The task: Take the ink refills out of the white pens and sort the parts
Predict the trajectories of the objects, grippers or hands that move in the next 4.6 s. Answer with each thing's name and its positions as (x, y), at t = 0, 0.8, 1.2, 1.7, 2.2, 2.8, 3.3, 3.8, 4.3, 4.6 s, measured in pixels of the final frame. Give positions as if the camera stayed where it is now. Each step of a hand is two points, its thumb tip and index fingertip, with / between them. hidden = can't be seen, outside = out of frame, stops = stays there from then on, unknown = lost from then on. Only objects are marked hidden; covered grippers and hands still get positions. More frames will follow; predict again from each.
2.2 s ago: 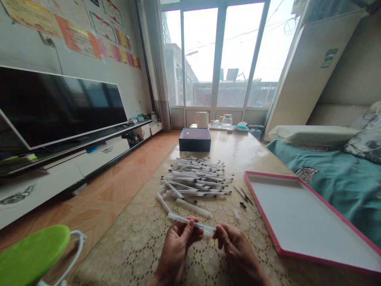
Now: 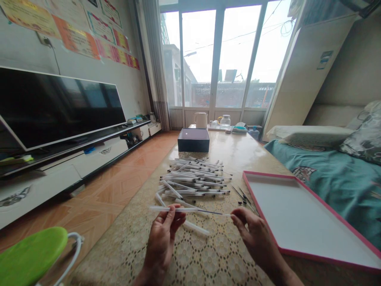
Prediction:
white pen barrel: (173, 209) (198, 236) (193, 225) (188, 213) stops
white pen barrel: (193, 207) (193, 207) (193, 207) (193, 207) (193, 207) (174, 205) (174, 197) (198, 233) (206, 253) (200, 238)
ink refill with black tip: (213, 213) (238, 196) (238, 196) hidden hidden hidden hidden hidden hidden hidden
left hand: (177, 208)/(178, 208) (206, 241)/(207, 238) (210, 265)/(205, 268) (185, 217)/(197, 210) (185, 213)/(191, 210) (176, 203)/(176, 204) (176, 205)/(179, 203) (203, 240)/(201, 242) (209, 255)/(204, 260) (195, 235)/(191, 245)
right hand: (233, 216)/(232, 223) (210, 244)/(208, 243) (204, 262)/(216, 271) (224, 218)/(229, 230) (209, 213)/(207, 213) (232, 211)/(234, 209) (201, 199)/(201, 193) (210, 242)/(213, 251) (213, 257)/(221, 268) (230, 236)/(234, 246)

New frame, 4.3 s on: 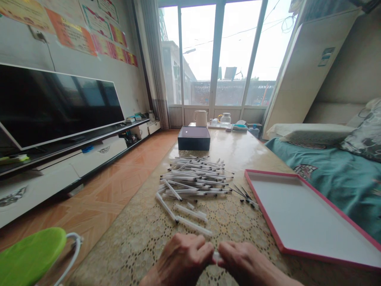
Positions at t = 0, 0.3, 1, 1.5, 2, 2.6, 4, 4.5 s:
white pen barrel: (210, 255) (203, 239) (193, 211) (193, 211) (193, 211) hidden hidden hidden
white pen: (166, 207) (166, 207) (166, 207) (166, 207) (165, 208) (197, 222) (254, 218) (224, 223)
left hand: (213, 257)/(208, 262) (198, 236)/(194, 246) (191, 218)/(201, 213) (153, 213)/(165, 206) (160, 207)/(166, 209) (201, 222)/(203, 222) (182, 219)/(181, 228) (182, 226)/(187, 212)
right hand: (217, 258)/(226, 270) (234, 237)/(239, 247) (232, 218)/(228, 208) (233, 226)/(227, 221) (234, 226)/(227, 221) (219, 232)/(214, 216) (253, 229)/(257, 236) (225, 228)/(224, 238)

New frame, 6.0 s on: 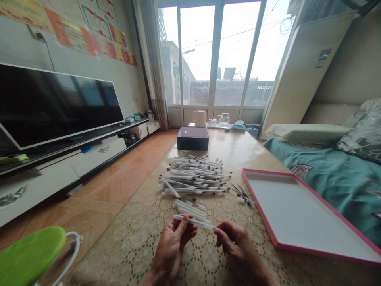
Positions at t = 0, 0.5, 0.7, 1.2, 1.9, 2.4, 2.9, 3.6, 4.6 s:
white pen: (195, 222) (195, 222) (195, 222) (196, 222) (196, 222) (195, 222) (195, 222) (195, 221) (181, 215)
left hand: (190, 217)/(191, 219) (190, 217)/(191, 218) (190, 217)/(190, 218) (192, 218)/(192, 218) (192, 218)/(192, 218) (191, 218)/(192, 218) (192, 218)/(192, 218) (188, 217)/(189, 216) (178, 213)/(166, 200)
right hand: (214, 229)/(217, 243) (216, 227)/(216, 244) (214, 231)/(213, 228) (218, 225)/(216, 240) (217, 227)/(216, 238) (217, 228)/(215, 236) (217, 228)/(215, 237) (217, 227)/(219, 235) (217, 194)/(216, 196)

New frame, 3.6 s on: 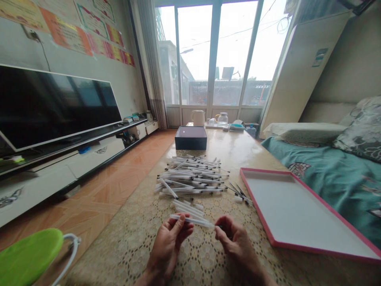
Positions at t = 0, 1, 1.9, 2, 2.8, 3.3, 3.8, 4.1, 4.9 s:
white pen: (192, 220) (178, 215) (178, 215) (178, 215) (178, 215) (178, 215) (178, 215) hidden hidden
white pen: hidden (202, 191) (205, 225) (208, 231) (214, 252) (231, 215) (199, 227) (189, 218) (190, 220)
left hand: (185, 216)/(186, 216) (176, 212)/(164, 200) (192, 228)/(197, 221) (196, 235)/(197, 237) (207, 256)/(200, 267) (188, 229)/(195, 215) (200, 228)/(203, 227) (186, 216)/(187, 216) (189, 220)/(189, 219)
right hand: (214, 226)/(216, 234) (215, 193)/(214, 195) (227, 229)/(226, 235) (226, 235)/(225, 238) (218, 255)/(230, 257) (233, 222)/(235, 228) (204, 233)/(200, 236) (214, 220)/(212, 238) (212, 224)/(209, 230)

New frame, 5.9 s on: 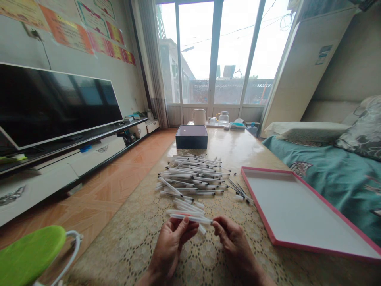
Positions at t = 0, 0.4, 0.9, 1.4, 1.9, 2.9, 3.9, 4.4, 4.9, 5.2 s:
white pen: (192, 218) (192, 218) (192, 218) (193, 219) (192, 218) (186, 218) (181, 238) hidden hidden hidden
white pen: hidden hidden hidden hidden hidden hidden (213, 197) (215, 208) (208, 239) (206, 250)
left hand: (191, 218)/(190, 218) (191, 218)/(190, 218) (191, 218)/(190, 218) (190, 218)/(190, 218) (189, 217)/(188, 218) (187, 214)/(181, 208) (182, 226)/(184, 230) (189, 222)/(191, 211) (200, 240)/(198, 245) (205, 250)/(199, 255)
right hand: (214, 223)/(212, 229) (212, 222)/(211, 226) (215, 221)/(212, 232) (213, 223)/(211, 225) (215, 222)/(216, 221) (246, 184)/(248, 185) (229, 200)/(226, 202) (235, 215)/(236, 220) (219, 243)/(217, 240) (209, 252)/(218, 262)

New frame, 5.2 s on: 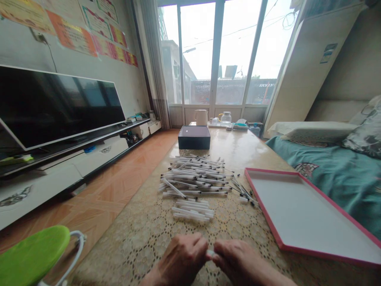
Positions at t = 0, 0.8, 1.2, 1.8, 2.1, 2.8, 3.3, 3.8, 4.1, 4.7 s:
white pen: (211, 253) (231, 214) (203, 226) (196, 221) stops
left hand: (210, 254)/(204, 259) (193, 228)/(198, 216) (206, 228)/(208, 227) (191, 217)/(193, 218) stops
right hand: (214, 256)/(223, 266) (230, 220)/(230, 226) (209, 233)/(208, 238) (218, 224)/(221, 241) (219, 224)/(219, 233) (219, 225)/(219, 234) (220, 224)/(219, 236) (220, 224)/(218, 234) (218, 226)/(217, 230) (220, 225)/(220, 231)

